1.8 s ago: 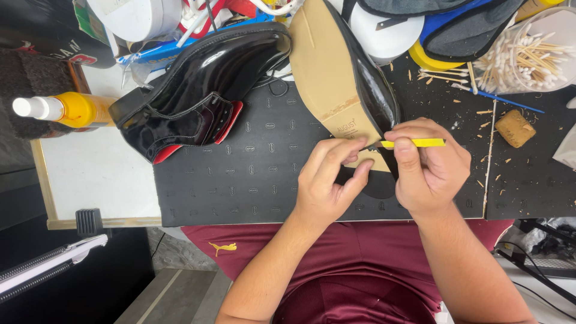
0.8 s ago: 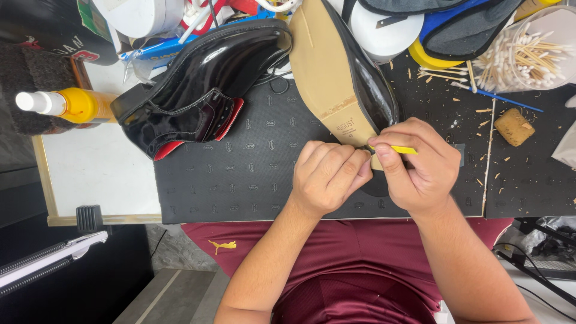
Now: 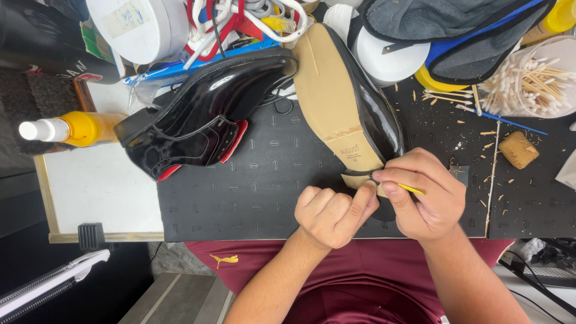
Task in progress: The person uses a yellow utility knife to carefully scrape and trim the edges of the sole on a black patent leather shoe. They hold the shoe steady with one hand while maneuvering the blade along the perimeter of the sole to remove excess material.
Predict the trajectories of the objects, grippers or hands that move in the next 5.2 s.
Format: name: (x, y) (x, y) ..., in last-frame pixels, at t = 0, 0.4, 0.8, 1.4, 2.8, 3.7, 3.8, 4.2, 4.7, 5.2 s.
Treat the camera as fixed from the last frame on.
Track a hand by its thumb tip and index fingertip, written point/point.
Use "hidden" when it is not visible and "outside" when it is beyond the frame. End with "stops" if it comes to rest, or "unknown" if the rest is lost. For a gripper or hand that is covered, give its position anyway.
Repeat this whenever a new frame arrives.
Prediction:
right hand: (380, 180)/(383, 172) (381, 178)/(384, 172) (382, 180)/(385, 173) (384, 178)/(387, 172) (383, 175)/(384, 171) (391, 174)/(392, 172) stops

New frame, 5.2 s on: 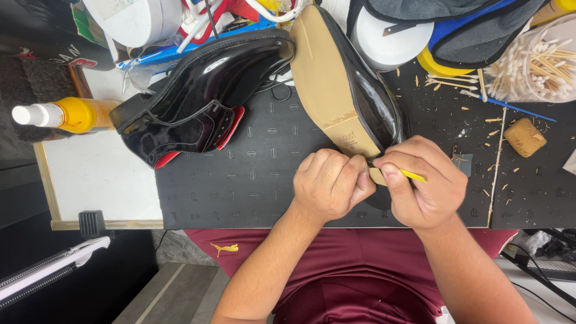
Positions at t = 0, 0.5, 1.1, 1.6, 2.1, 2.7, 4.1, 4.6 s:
black patent shoe with tan sole showing: (350, 103) (350, 102) (351, 104) (352, 107) (359, 107) (358, 109) (341, 117) (337, 115)
yellow utility knife: (402, 172) (407, 169) (421, 156) (425, 157) (439, 147) (431, 150) (421, 166) (415, 188)
left hand: (363, 164)/(361, 159) (361, 163)/(359, 161) (372, 166)/(357, 168) (368, 164)/(355, 183) (377, 174)/(362, 164) (373, 167)/(353, 177) (364, 196)/(322, 169) (364, 214)/(351, 184)
right hand: (384, 159)/(385, 158) (393, 156)/(390, 157) (417, 149)/(406, 146) (418, 152)/(407, 143) (427, 146)/(419, 129) (429, 155)/(411, 136) (427, 166)/(405, 157) (405, 196)/(396, 189)

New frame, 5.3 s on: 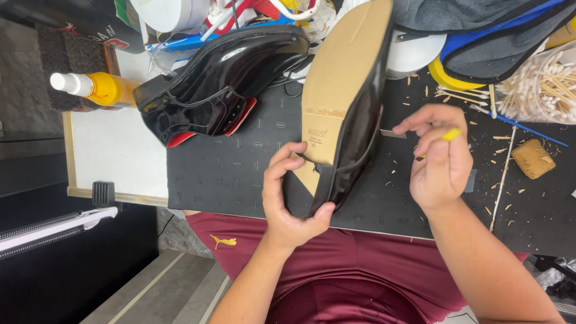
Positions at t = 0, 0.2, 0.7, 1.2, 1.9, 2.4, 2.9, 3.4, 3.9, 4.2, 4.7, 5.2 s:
black patent shoe with tan sole showing: (342, 110) (382, 118) (425, 140) (425, 139) (418, 128) (392, 126) (405, 148) (400, 177) stops
yellow utility knife: (446, 138) (440, 131) hidden hidden hidden (490, 137) (543, 167) (527, 209) (487, 151) (441, 140) (398, 145) (386, 143)
left hand: (334, 204)/(297, 160) (331, 219)/(311, 163) (331, 223)/(329, 160) (332, 222)/(332, 160) (352, 226)/(338, 159) (333, 214)/(322, 179) (318, 167)/(325, 143) (365, 149)/(352, 147) (367, 141)/(348, 135) (364, 136)/(344, 138) (365, 137)/(350, 135) (365, 135)/(352, 137)
right hand: (440, 146)/(418, 152) (447, 140)/(423, 145) (474, 175)/(422, 115) (476, 170)/(424, 112) (476, 156)/(438, 106) (486, 151)/(467, 136) (504, 169)/(506, 171) (508, 206)/(490, 207) (478, 154)/(451, 152) (419, 144)/(405, 142) (393, 158)/(387, 146) (383, 156)/(380, 144)

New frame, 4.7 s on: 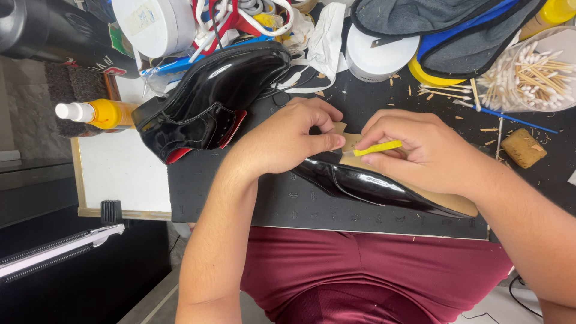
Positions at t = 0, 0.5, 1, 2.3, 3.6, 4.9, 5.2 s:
left hand: (342, 143)/(330, 142) (343, 142)/(333, 144) (336, 120)/(326, 119) (339, 155)/(328, 151) (341, 154)/(331, 152) (337, 165)/(329, 156) (335, 163)/(328, 155)
right hand: (371, 161)/(364, 151) (362, 161)/(358, 149) (362, 160)/(359, 152) (361, 164)/(358, 158) (362, 162)/(365, 158) (368, 164)/(373, 160) (366, 165)/(370, 160)

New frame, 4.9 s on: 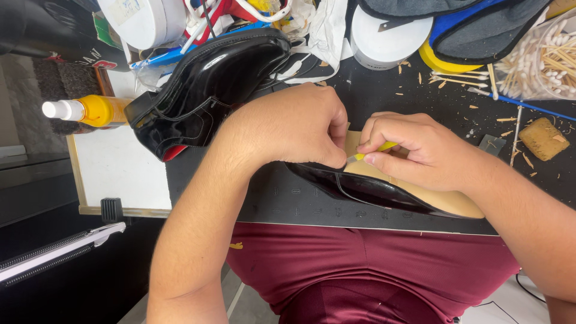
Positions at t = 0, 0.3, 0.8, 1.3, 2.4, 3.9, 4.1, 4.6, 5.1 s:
yellow utility knife: (373, 150) (373, 151) (362, 154) (364, 152) (370, 149) (362, 151) (362, 152) (365, 148) (366, 149)
left hand: (334, 163)/(326, 152) (333, 160)/(325, 151) (335, 160)/(327, 154) (334, 155)/(329, 150) stops
right hand: (369, 159)/(374, 155) (367, 161)/(371, 155) (359, 164)/(362, 157) (358, 161)/(368, 157) (364, 158)/(371, 150) (357, 160)/(363, 155) (357, 161)/(362, 156) (359, 155)/(368, 152) (363, 156)/(367, 153)

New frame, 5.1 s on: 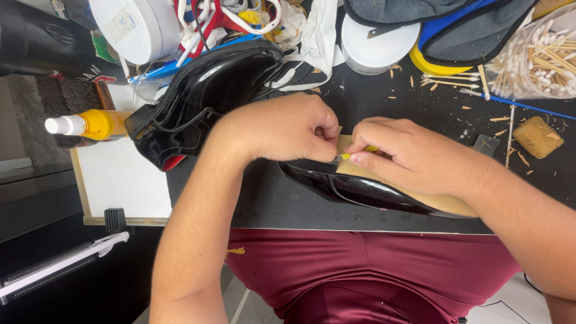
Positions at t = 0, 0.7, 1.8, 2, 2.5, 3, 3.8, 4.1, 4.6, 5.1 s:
yellow utility knife: (358, 152) (350, 159) (350, 159) (348, 159) (351, 155) stops
right hand: (355, 159)/(359, 155) (348, 168)/(359, 160) (348, 167)/(352, 161) (343, 168)/(348, 162) (346, 165)/(351, 159) stops

